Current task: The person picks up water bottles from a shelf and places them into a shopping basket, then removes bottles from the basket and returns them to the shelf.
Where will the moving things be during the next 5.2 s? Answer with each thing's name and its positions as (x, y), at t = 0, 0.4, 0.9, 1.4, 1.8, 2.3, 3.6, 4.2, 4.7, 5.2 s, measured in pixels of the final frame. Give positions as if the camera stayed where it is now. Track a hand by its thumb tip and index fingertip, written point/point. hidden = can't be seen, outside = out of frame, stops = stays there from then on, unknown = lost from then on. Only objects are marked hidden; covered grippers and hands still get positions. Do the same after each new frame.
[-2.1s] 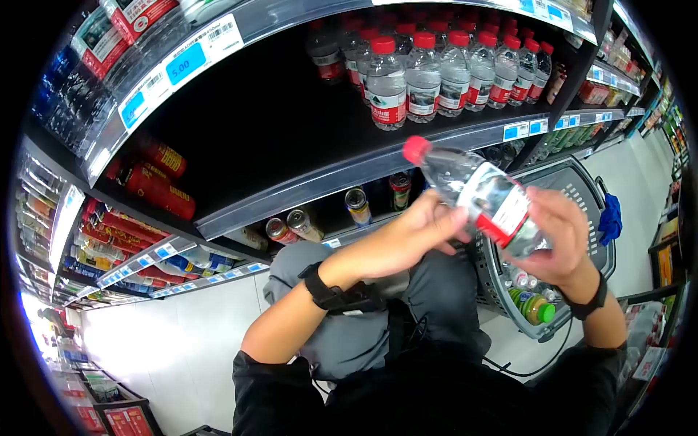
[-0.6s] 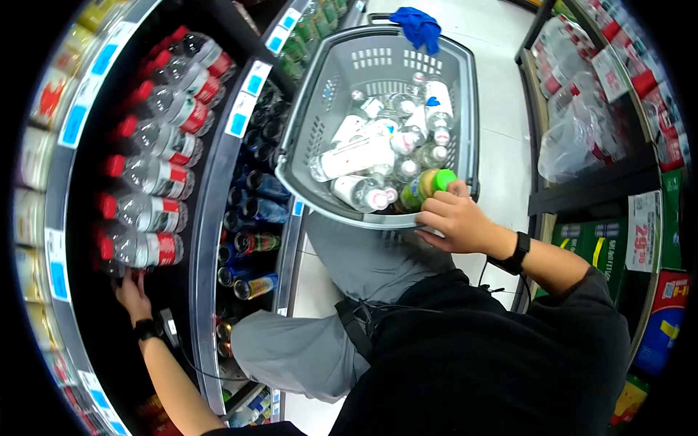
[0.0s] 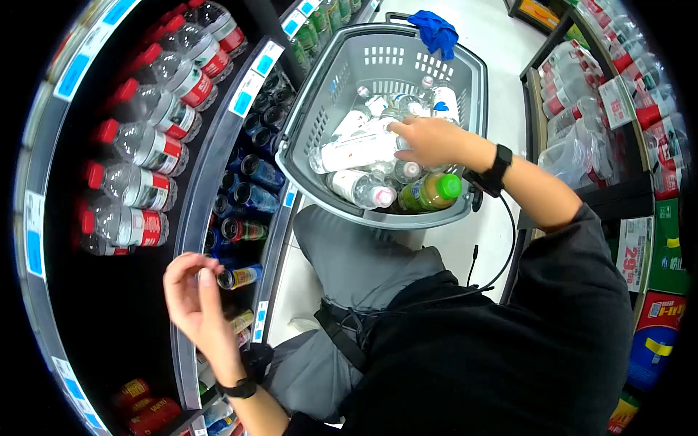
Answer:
clear bottle with white label: (354, 150) (345, 152) (305, 224) (210, 272) (120, 308) (105, 312) hidden (71, 282) stops
clear bottle with white illustrated label: (358, 187) (358, 187) (358, 187) (358, 187) (358, 187) (358, 187) (351, 191) (341, 174) (259, 266) (150, 329)
left hand: (203, 268)/(196, 251) (250, 270)/(246, 263) (298, 263)/(259, 235) (215, 282)/(170, 286) (152, 314)/(121, 326) (114, 300)/(107, 302) (91, 254)/(91, 248) (191, 276)/(185, 271) (296, 287)/(244, 250) (164, 356)/(179, 331)
right hand: (399, 146)/(393, 120) (357, 141)/(369, 123) (354, 208)/(307, 168) (270, 246)/(226, 192) (346, 185)/(331, 165) (376, 193)/(367, 176) (378, 209)/(360, 190) (347, 179)/(345, 167) (194, 310)/(180, 282) (376, 117)/(357, 103)

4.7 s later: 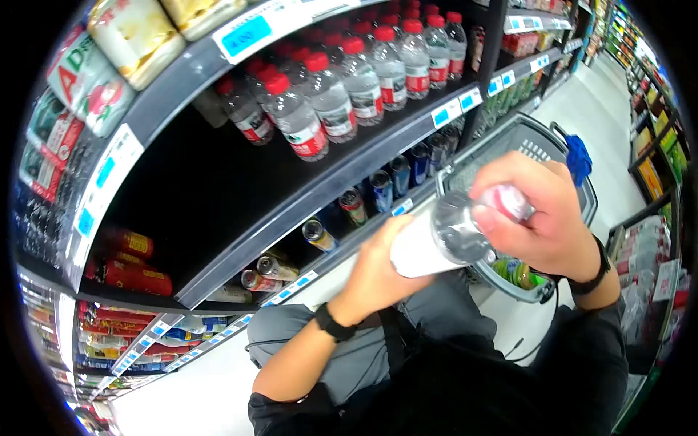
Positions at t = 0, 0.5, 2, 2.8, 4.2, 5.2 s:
clear bottle with white illustrated label: (447, 233) (258, 209) (213, 116) stops
clear bottle with colorful winter-scene label: hidden hidden hidden hidden (409, 208) (199, 174)
left hand: (435, 269)/(418, 217) (261, 241)/(285, 234) (215, 132)/(210, 123) (424, 217)/(424, 212) (432, 256)/(415, 226) (229, 167)/(207, 169)
right hand: (473, 218)/(486, 195) (551, 197)/(545, 182) (490, 282)/(500, 271) (495, 232)/(486, 223) (480, 202)/(472, 185) (517, 169)/(525, 162)

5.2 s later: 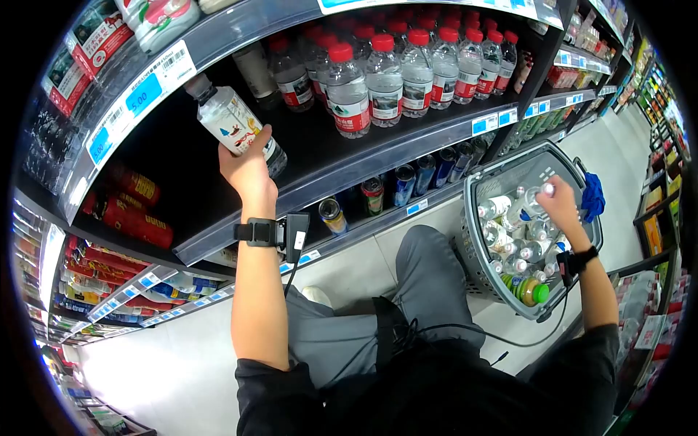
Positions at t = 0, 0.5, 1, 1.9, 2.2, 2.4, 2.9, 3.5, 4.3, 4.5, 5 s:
clear bottle with colorful winter-scene label: (234, 124) (228, 118) (194, 141) (215, 127) (247, 110) (253, 105) (259, 98) (259, 91) (266, 94) stops
clear bottle with white and dark blue label: (531, 204) (494, 175) (274, 125) (264, 96) (266, 78) stops
left hand: (269, 124)/(243, 121) (258, 121)/(229, 116) (227, 146)/(201, 147) (242, 144)/(206, 142) (271, 133)/(238, 118) (279, 124)/(244, 109) (288, 107)/(270, 90) (286, 102)/(263, 93) (327, 132)/(314, 110) (414, 201)/(417, 173) (408, 215)/(411, 196)
right hand: (540, 192)/(547, 187) (517, 191)/(537, 145) (245, 142)/(244, 112) (234, 75)/(234, 43) (307, 143)/(286, 114) (399, 177)/(385, 150) (519, 239)/(521, 225) (504, 280)/(508, 270) (548, 269)/(547, 256) (544, 271)/(541, 258) (555, 267)/(548, 259)

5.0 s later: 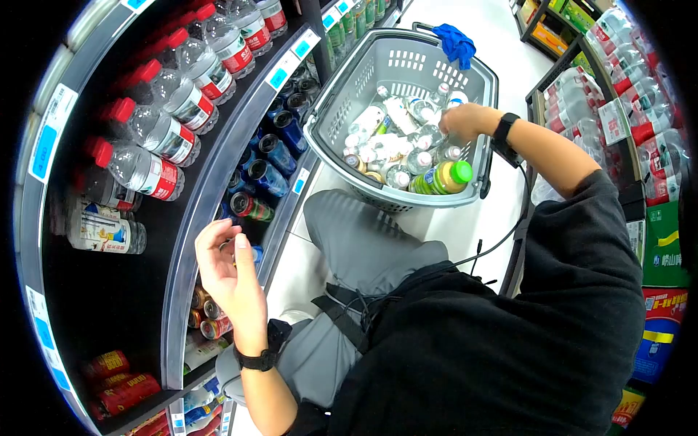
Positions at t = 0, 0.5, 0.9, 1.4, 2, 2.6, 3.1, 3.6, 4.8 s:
clear bottle with pale green-white text label: (449, 126) (374, 110) (227, 266) (146, 260) (104, 267) (105, 247) stops
clear bottle with blue bird and plant label: (457, 100) hidden hidden hidden hidden hidden hidden hidden (151, 204)
left hand: (241, 235)/(228, 219) (273, 231)/(255, 212) (292, 259)/(232, 223) (144, 263)/(166, 247) (128, 254)/(107, 260) (128, 238)/(104, 245) (118, 264)/(95, 276) (142, 279)/(121, 278) (167, 240)/(122, 245)
right hand: (462, 133)/(450, 132) (416, 64)/(398, 45) (202, 286)/(136, 278) (326, 115)/(301, 94) (428, 110)/(426, 102) (437, 125)/(435, 116) (433, 150)/(407, 134) (413, 160)/(392, 155) (107, 257)/(83, 230)

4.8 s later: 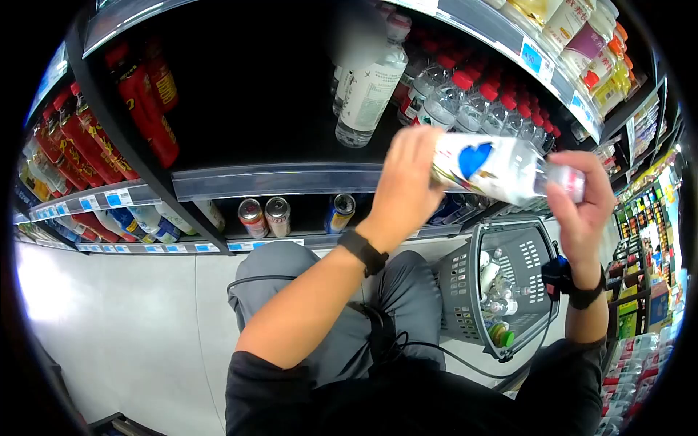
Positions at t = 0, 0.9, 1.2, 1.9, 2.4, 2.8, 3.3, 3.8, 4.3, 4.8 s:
clear bottle with blue bird and plant label: (493, 168) (424, 92) (409, 94) (404, 75) stops
clear bottle with white and reddish patterned label: hidden hidden hidden hidden hidden hidden hidden hidden (497, 268) (555, 234)
left hand: (443, 175)/(443, 132) (429, 146)/(414, 100) (434, 153)/(423, 112) (428, 130)/(399, 98) (431, 122)/(412, 98) (443, 137)/(436, 113) (447, 167)/(447, 146) (441, 182)/(447, 163) (455, 188)/(459, 177) (474, 232)/(480, 205)
right hand: (547, 185)/(553, 158) (435, 51)/(445, 40) (432, 48)/(445, 27) (527, 222)/(538, 199) (503, 304)/(507, 294) (482, 318)/(479, 307) (487, 283)/(486, 267) (464, 262)/(464, 256) (514, 266)/(511, 266) (586, 214)/(586, 213)

